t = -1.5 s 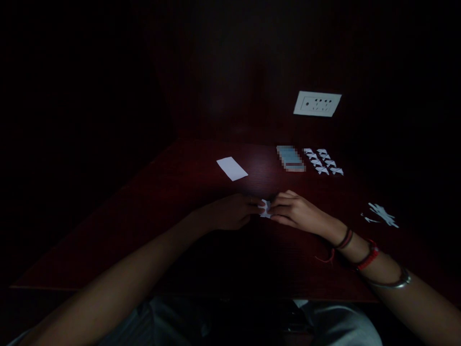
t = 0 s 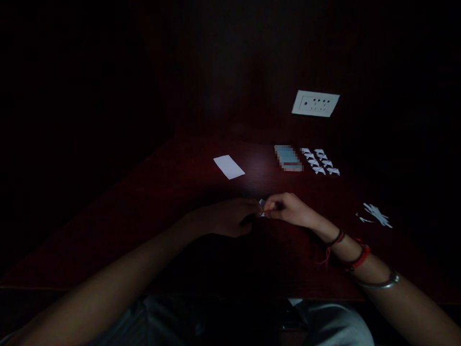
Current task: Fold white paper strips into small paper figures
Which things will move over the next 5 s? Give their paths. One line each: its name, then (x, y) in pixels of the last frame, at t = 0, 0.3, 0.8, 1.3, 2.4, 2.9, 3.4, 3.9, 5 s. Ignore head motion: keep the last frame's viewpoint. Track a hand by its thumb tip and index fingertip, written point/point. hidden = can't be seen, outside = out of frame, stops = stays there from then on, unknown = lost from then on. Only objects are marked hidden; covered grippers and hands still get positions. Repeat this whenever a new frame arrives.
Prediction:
small folded white paper figure: (261, 208) (262, 207) (262, 208) (262, 206) (263, 206) (262, 207) (264, 206) (263, 207) (267, 199)
left hand: (255, 225)/(268, 220) (251, 223)/(267, 218) (252, 220)/(265, 217) (256, 223)/(266, 221) (262, 211)/(262, 212) (261, 212)/(261, 205) (260, 211)/(261, 201) (260, 211)/(261, 203) (259, 217)/(271, 209)
right hand: (267, 214)/(266, 213) (269, 216)/(264, 217) (268, 213)/(265, 216) (267, 214)/(268, 216) (268, 212)/(266, 215) (267, 212)/(267, 206) (269, 212)/(270, 206) (273, 213)/(274, 211) (279, 204)/(270, 196)

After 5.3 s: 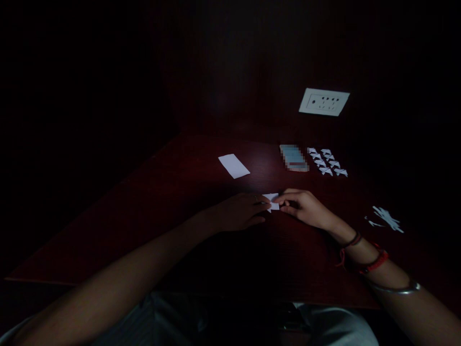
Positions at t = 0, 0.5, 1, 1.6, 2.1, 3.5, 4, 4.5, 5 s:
left hand: (266, 220)/(275, 208) (262, 215)/(272, 206) (259, 213)/(271, 205) (259, 213)/(271, 205) (256, 213)/(273, 207) (247, 208)/(270, 207) (247, 209)/(269, 209) (253, 212)/(274, 209) (254, 213)/(274, 210)
right hand: (283, 208)/(272, 204) (279, 211)/(273, 207) (282, 207)/(277, 206) (281, 205)/(273, 203) (277, 205)/(273, 206) (284, 210)/(271, 210) (288, 210)/(276, 211) (278, 196)/(272, 189) (277, 202)/(272, 200)

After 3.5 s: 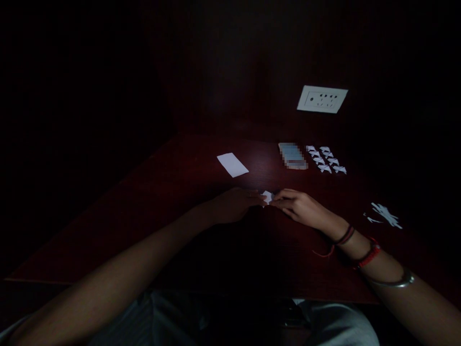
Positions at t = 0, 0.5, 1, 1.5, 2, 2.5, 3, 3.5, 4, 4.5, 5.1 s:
small folded white paper figure: (267, 197) (268, 197) (272, 199) (274, 203) (276, 204) (274, 204) (275, 204) (275, 202) (273, 203) (273, 200) (270, 194)
left hand: (246, 206)/(268, 204) (246, 207)/(268, 207) (251, 210)/(272, 207) (252, 211)/(273, 208) (256, 214)/(273, 208) (255, 214)/(274, 208) (260, 213)/(273, 209) (259, 212)/(274, 207) (254, 201)/(267, 197) (249, 191)/(258, 186) (249, 192)/(258, 187)
right hand: (282, 208)/(269, 207) (286, 208)/(274, 209) (276, 194)/(270, 187) (276, 200)/(270, 198) (279, 200)/(273, 204) (283, 205)/(275, 207) (285, 203)/(275, 206) (291, 199)/(279, 199) (279, 208)/(268, 200) (270, 206)/(271, 186) (266, 199)/(271, 178)

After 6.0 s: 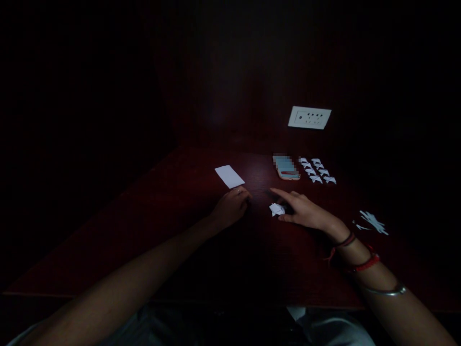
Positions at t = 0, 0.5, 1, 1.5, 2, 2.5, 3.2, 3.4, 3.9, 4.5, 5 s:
small folded white paper figure: (277, 210) (322, 191) (327, 187) (319, 188) (322, 189) stops
white paper strip: (230, 176) (230, 176) (230, 176) (230, 176) (230, 176) (230, 176) (229, 175) (233, 167) (261, 176) (265, 200) (267, 201)
left hand: (245, 202)/(254, 199) (275, 208)/(283, 208) (301, 193)/(306, 192) (300, 192)/(305, 192) (266, 182)/(275, 180) (215, 173)/(216, 164) (224, 180)/(222, 166) (225, 181)/(219, 162) (225, 184)/(229, 163) (225, 184)/(237, 169) (248, 198)/(256, 193)
right hand: (281, 215)/(272, 188) (327, 196)/(319, 173) (335, 191)/(325, 171) (327, 191)/(315, 175) (294, 185)/(286, 178) (238, 190)/(234, 177) (237, 178)/(236, 178) (246, 167)/(243, 166) (274, 167)/(272, 165) (268, 190)/(261, 180) (273, 207)/(270, 187)

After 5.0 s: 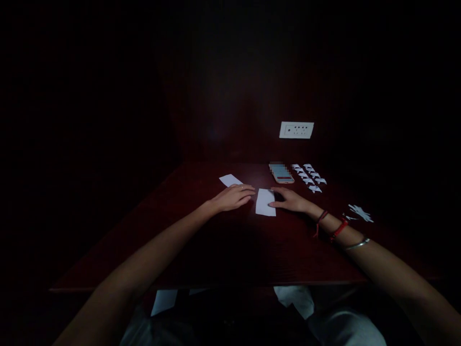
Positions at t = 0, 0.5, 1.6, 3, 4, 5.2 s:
white paper strip: (266, 202) (273, 207) (278, 215) stops
left hand: (249, 199)/(255, 195) (260, 214)/(269, 210) (258, 214)/(268, 212) (250, 211)/(263, 205) stops
right hand: (271, 205)/(268, 189) (274, 203)/(271, 189) (277, 204)/(267, 202) (277, 211)/(268, 208) (278, 211)/(267, 209) (282, 209)/(281, 212)

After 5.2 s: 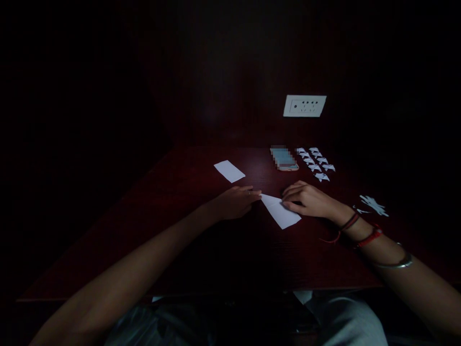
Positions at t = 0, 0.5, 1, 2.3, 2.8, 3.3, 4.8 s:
white paper strip: (281, 210) (288, 211) (286, 209) (283, 210) (284, 206) (289, 207) (275, 201)
left hand: (251, 205)/(263, 198) (267, 202)/(270, 201) (269, 196)/(268, 197) (267, 198)/(268, 197) (260, 194)/(262, 195) (264, 201)/(273, 197) (265, 208)/(270, 203)
right hand: (286, 204)/(284, 207) (278, 201)/(278, 200) (278, 196)/(276, 197) (278, 195)/(276, 197) (287, 192)/(286, 194) (287, 192)/(285, 196) (290, 200)/(279, 197)

